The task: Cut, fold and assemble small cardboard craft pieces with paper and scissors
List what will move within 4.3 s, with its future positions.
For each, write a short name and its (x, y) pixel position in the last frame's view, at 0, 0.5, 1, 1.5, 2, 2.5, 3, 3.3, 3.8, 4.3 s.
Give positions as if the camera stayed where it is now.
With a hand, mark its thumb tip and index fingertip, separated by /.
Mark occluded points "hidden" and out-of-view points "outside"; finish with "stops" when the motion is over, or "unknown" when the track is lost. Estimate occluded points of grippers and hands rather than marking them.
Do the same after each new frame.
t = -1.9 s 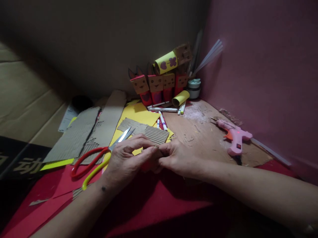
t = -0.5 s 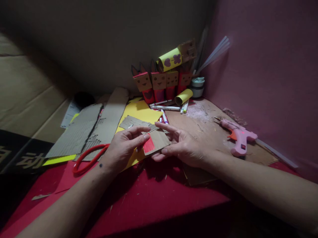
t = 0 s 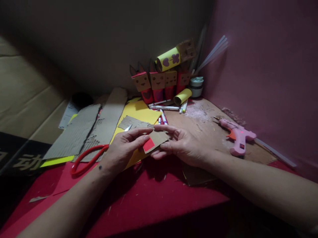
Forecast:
folded cardboard piece with red patch: (156, 141) (155, 141) (155, 139) (154, 139) (157, 141) (157, 153) (157, 145) (158, 139) (159, 138) (159, 136)
left hand: (151, 135)/(153, 130) (151, 135)/(153, 131) (160, 148)/(155, 128) (158, 148)/(153, 127) (159, 153)/(162, 132) (158, 145)/(159, 155) (156, 145)/(156, 149) (160, 145)/(161, 142) (161, 146)/(162, 142) (160, 148)/(162, 138)
right hand: (159, 149)/(151, 127) (157, 146)/(154, 143) (159, 149)/(155, 139) (158, 148)/(158, 144) (158, 142)/(149, 135) (158, 159)/(149, 162) (153, 156)/(154, 158) (158, 145)/(154, 144) (158, 145)/(151, 140) (157, 150)/(158, 151)

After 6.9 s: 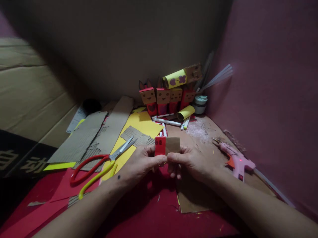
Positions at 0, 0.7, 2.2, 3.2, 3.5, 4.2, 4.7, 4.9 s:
folded cardboard piece with red patch: (167, 147) (164, 157) (172, 165) (167, 156) (165, 150) (166, 154) (170, 164) (172, 162)
left hand: (171, 158)/(171, 163) (158, 144)/(159, 155) (173, 174)/(164, 185) (170, 163)/(164, 171) (168, 159)/(157, 169) (170, 163)/(172, 161) (175, 172)/(173, 176) (176, 172)/(174, 175)
right hand: (165, 156)/(164, 164) (163, 165)/(165, 169) (168, 156)/(169, 160) (170, 150)/(167, 155) (166, 158)/(165, 163) (172, 150)/(171, 160) (166, 159)/(164, 161) (168, 155)/(170, 159)

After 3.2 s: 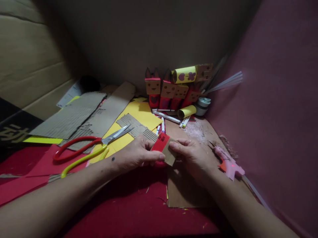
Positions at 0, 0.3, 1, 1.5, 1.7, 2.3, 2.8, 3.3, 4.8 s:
folded cardboard piece with red patch: (165, 149) (164, 142) (164, 147) (166, 157) (169, 156) (161, 143) (165, 140) (160, 138) (162, 150)
left hand: (167, 156)/(158, 163) (165, 152)/(151, 160) (166, 157)/(168, 155) (170, 166)/(167, 170) (171, 167)/(168, 169) (162, 147)/(151, 156) (163, 146)/(165, 132) (159, 134)/(156, 135) (145, 137)/(159, 138)
right hand: (169, 144)/(165, 148) (164, 151)/(161, 156) (172, 143)/(168, 153) (164, 151)/(161, 153) (166, 148)/(167, 153) (161, 162)/(161, 130) (171, 153)/(165, 133) (168, 151)/(171, 129) (174, 154)/(173, 152)

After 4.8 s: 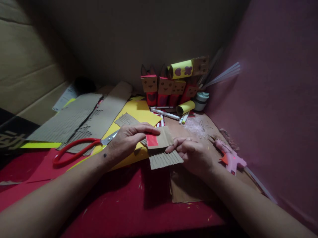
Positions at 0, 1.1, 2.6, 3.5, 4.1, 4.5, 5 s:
folded cardboard piece with red patch: (162, 147) (165, 146) (165, 149) (167, 144) (165, 139) (167, 138) (167, 137)
left hand: (144, 135)/(159, 134) (157, 142)/(167, 132) (166, 155)/(165, 149) (169, 153)/(169, 150) (164, 148)/(164, 125) (160, 149)/(159, 150) (161, 148)/(162, 147)
right hand: (174, 150)/(174, 148) (174, 149)/(168, 140) (167, 142)/(166, 143) (166, 145)/(162, 143) (178, 141)/(168, 124) (180, 144)/(170, 124) (174, 135)/(173, 126)

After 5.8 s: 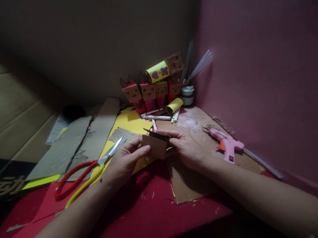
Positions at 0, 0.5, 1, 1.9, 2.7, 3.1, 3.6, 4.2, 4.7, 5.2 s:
folded cardboard piece with red patch: (155, 145) (154, 146) (151, 148) (157, 158) (161, 145) (161, 145) (163, 146) (163, 146) stops
left hand: (151, 147)/(155, 143) (150, 146)/(151, 138) (148, 144)/(149, 141) (149, 151)/(154, 145) (160, 163)/(149, 128) (158, 159)/(152, 131) (159, 160)/(152, 131) (163, 160)/(153, 132) stops
right hand: (164, 143)/(152, 132) (162, 146)/(152, 136) (165, 151)/(151, 141) (157, 149)/(143, 160) (158, 144)/(148, 143) (157, 146)/(150, 139) (166, 131)/(149, 137) (169, 132)/(150, 137) stops

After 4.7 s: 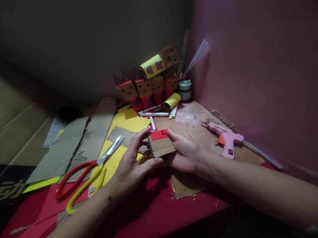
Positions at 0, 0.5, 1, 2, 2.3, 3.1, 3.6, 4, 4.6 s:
folded cardboard piece with red patch: (161, 143) (162, 145) (162, 146) (161, 146) (159, 145) (154, 139) (159, 138) (166, 122) (167, 125)
small corrugated cardboard strip: (129, 138) (129, 138) (129, 138) (129, 138) (129, 138) (129, 138) (129, 138) (131, 142) (127, 131)
left hand: (159, 157)/(150, 129) (160, 157)/(150, 130) (160, 159)/(151, 130) (159, 161)/(151, 131) (156, 155)/(150, 132) (147, 149)/(145, 124) (123, 135)/(131, 128) (136, 151)/(147, 143) (125, 134)/(133, 129)
right hand: (166, 129)/(146, 136) (166, 131)/(147, 136) (162, 131)/(150, 136) (164, 130)/(150, 136) (163, 130)/(147, 138) (158, 136)/(156, 132) (165, 132)/(161, 129) (171, 122)/(173, 118) (176, 134)/(178, 127)

